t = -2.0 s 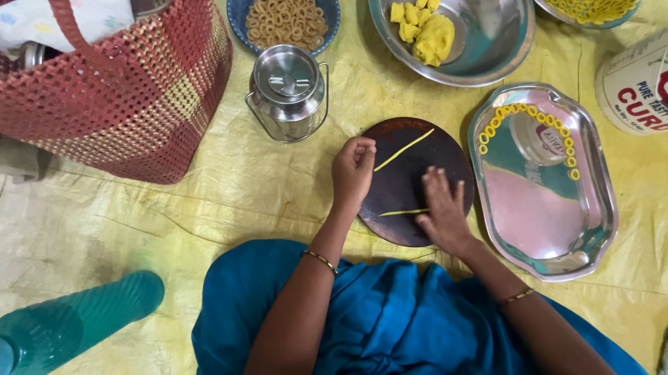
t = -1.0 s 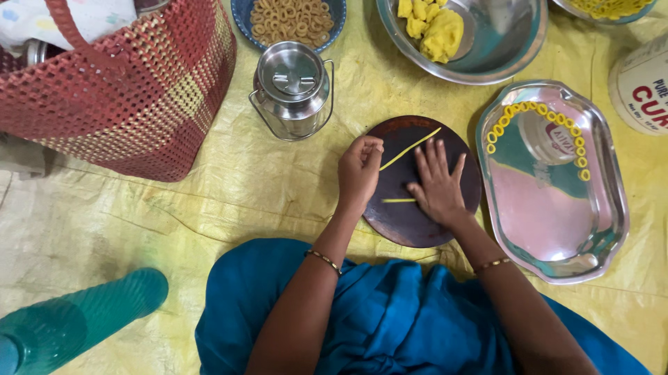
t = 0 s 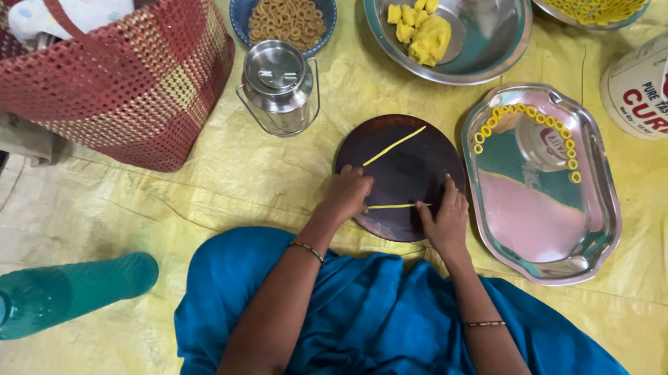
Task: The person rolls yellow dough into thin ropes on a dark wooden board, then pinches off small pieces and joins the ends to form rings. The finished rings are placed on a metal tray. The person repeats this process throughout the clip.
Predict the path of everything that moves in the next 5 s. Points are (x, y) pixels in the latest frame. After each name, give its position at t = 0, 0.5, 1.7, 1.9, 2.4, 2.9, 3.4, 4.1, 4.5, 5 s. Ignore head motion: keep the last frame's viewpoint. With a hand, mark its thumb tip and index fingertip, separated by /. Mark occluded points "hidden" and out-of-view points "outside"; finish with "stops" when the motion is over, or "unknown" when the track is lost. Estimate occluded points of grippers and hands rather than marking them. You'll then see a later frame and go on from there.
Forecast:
thin yellow dough rope: (401, 206) (403, 205) (403, 205) (403, 205) (399, 212) (404, 201) (408, 213) (407, 191) (414, 209) (412, 184)
left hand: (363, 209)/(365, 194) (368, 207)/(361, 204) (380, 222)/(361, 196) (384, 224)/(362, 192) (397, 250)/(376, 207) (407, 162)/(379, 125) (420, 229)/(418, 185) (423, 193)/(427, 153) (438, 234)/(438, 185) (447, 182)/(442, 140)
right hand: (419, 204)/(450, 176) (416, 205)/(443, 175) (416, 204)/(446, 173) (417, 203)/(447, 173) (425, 200)/(456, 172) (437, 194)/(470, 170) (456, 186)/(485, 169) (456, 185)/(484, 168) (459, 185)/(485, 168) (459, 186)/(494, 167)

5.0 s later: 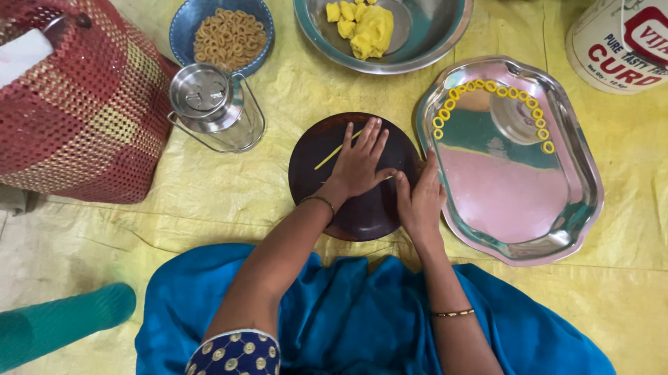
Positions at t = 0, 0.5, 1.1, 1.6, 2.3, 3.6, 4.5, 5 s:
thin yellow dough rope: (358, 179) (358, 204) (357, 200) (358, 207) (356, 199) (354, 205) (357, 202) (356, 191)
left hand: (396, 171)/(385, 129) (409, 222)/(402, 173) (415, 196)/(409, 155) (415, 213)/(418, 172) (407, 214)/(411, 170) (395, 226)/(381, 175) (393, 223)/(388, 173) (373, 185)/(360, 141)
right hand: (400, 175)/(434, 149) (424, 167)/(462, 150) (415, 171)/(445, 151) (415, 171)/(445, 151) (413, 173)/(440, 153) stops

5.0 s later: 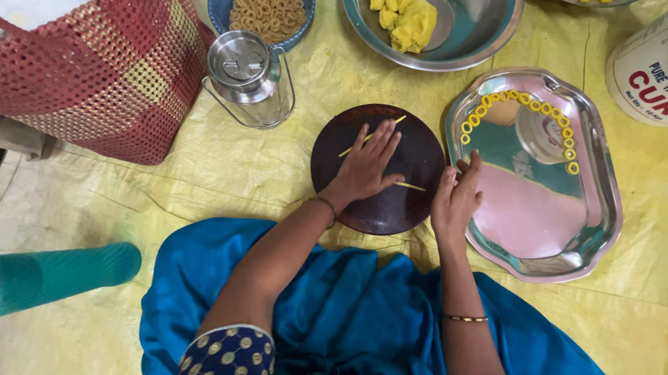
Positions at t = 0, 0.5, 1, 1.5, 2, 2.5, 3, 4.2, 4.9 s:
thin yellow dough rope: (384, 182) (387, 193) (387, 187) (390, 178) (391, 195) (390, 184) (389, 196) (387, 188) (386, 194)
left hand: (403, 178)/(396, 132) (405, 211)/(408, 162) (389, 190)/(386, 142) (368, 167)/(356, 122) (378, 258)/(368, 208) (391, 221)/(370, 176) (385, 255)/(370, 207) (391, 230)/(376, 184) (406, 250)/(393, 202)

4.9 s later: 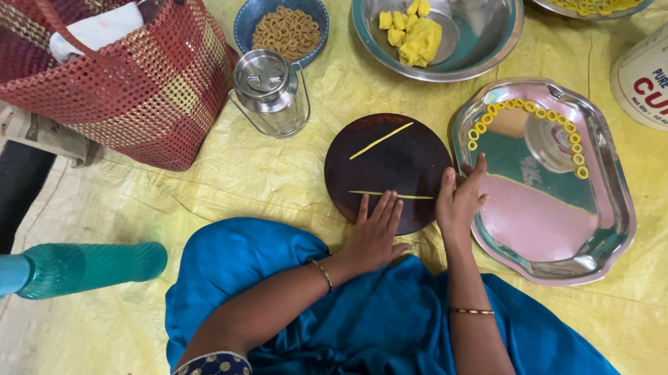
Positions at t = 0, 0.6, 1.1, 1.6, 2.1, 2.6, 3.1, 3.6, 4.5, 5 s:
left hand: (411, 248)/(398, 201) (428, 244)/(416, 197) (431, 225)/(415, 181) (435, 260)/(428, 211) (442, 226)/(433, 180) (346, 189)/(343, 189) (358, 212)/(337, 176) (367, 219)/(345, 184) (367, 217)/(346, 183) (369, 218)/(351, 182)
right hand: (450, 169)/(485, 155) (451, 170)/(486, 156) (451, 170)/(487, 157) (452, 171)/(488, 157) (454, 170)/(491, 156) (462, 172)/(470, 174) (433, 183)/(446, 170) (430, 184)/(446, 170) stops

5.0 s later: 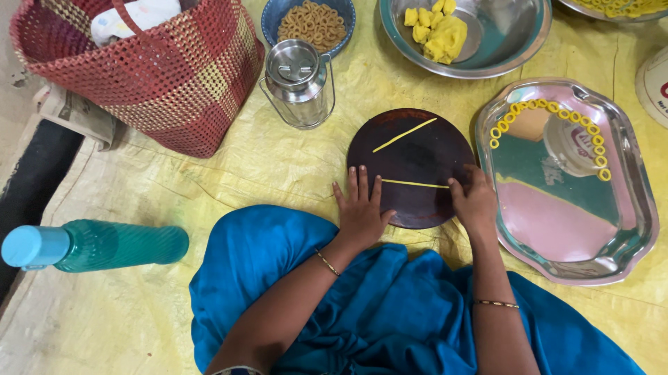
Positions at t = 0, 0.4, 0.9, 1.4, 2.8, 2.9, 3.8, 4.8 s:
left hand: (394, 212)/(377, 175) (390, 191)/(372, 167) (394, 198)/(373, 162) (378, 172)/(356, 146) (383, 168)/(361, 144) (384, 168)/(361, 144) (386, 171)/(365, 146) (386, 169)/(367, 147)
right hand: (452, 181)/(468, 167) (452, 181)/(467, 167) (469, 181)/(489, 162) (456, 202)/(475, 167) (427, 210)/(461, 178) (425, 209)/(461, 178) (423, 204)/(453, 178) (433, 205)/(459, 188)

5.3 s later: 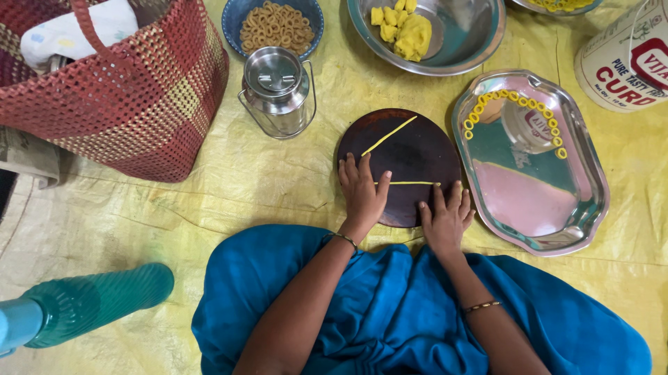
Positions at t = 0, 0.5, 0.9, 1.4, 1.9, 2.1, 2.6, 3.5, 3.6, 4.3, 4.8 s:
thin yellow dough rope: (406, 183) (406, 183) (406, 183) (406, 183) (406, 183) (406, 183) (406, 183) (402, 188) (403, 187) (419, 185) (420, 185)
left hand: (389, 173)/(365, 153) (390, 174)/(366, 154) (389, 174)/(367, 154) (387, 170)/(365, 150) (386, 167)/(360, 148) (371, 157)/(346, 139) (354, 151)/(351, 158) (419, 190)/(416, 174) (419, 193)/(415, 176) (425, 182)/(421, 182) (423, 180)/(427, 181)
right hand: (422, 205)/(436, 186) (426, 201)/(439, 180) (424, 207)/(438, 186) (439, 194)/(461, 172) (430, 201)/(446, 180) (440, 194)/(460, 171) (459, 179)/(460, 179) (443, 186)/(446, 182) (446, 183)/(446, 177) (444, 180)/(446, 176) (432, 186)/(435, 175)

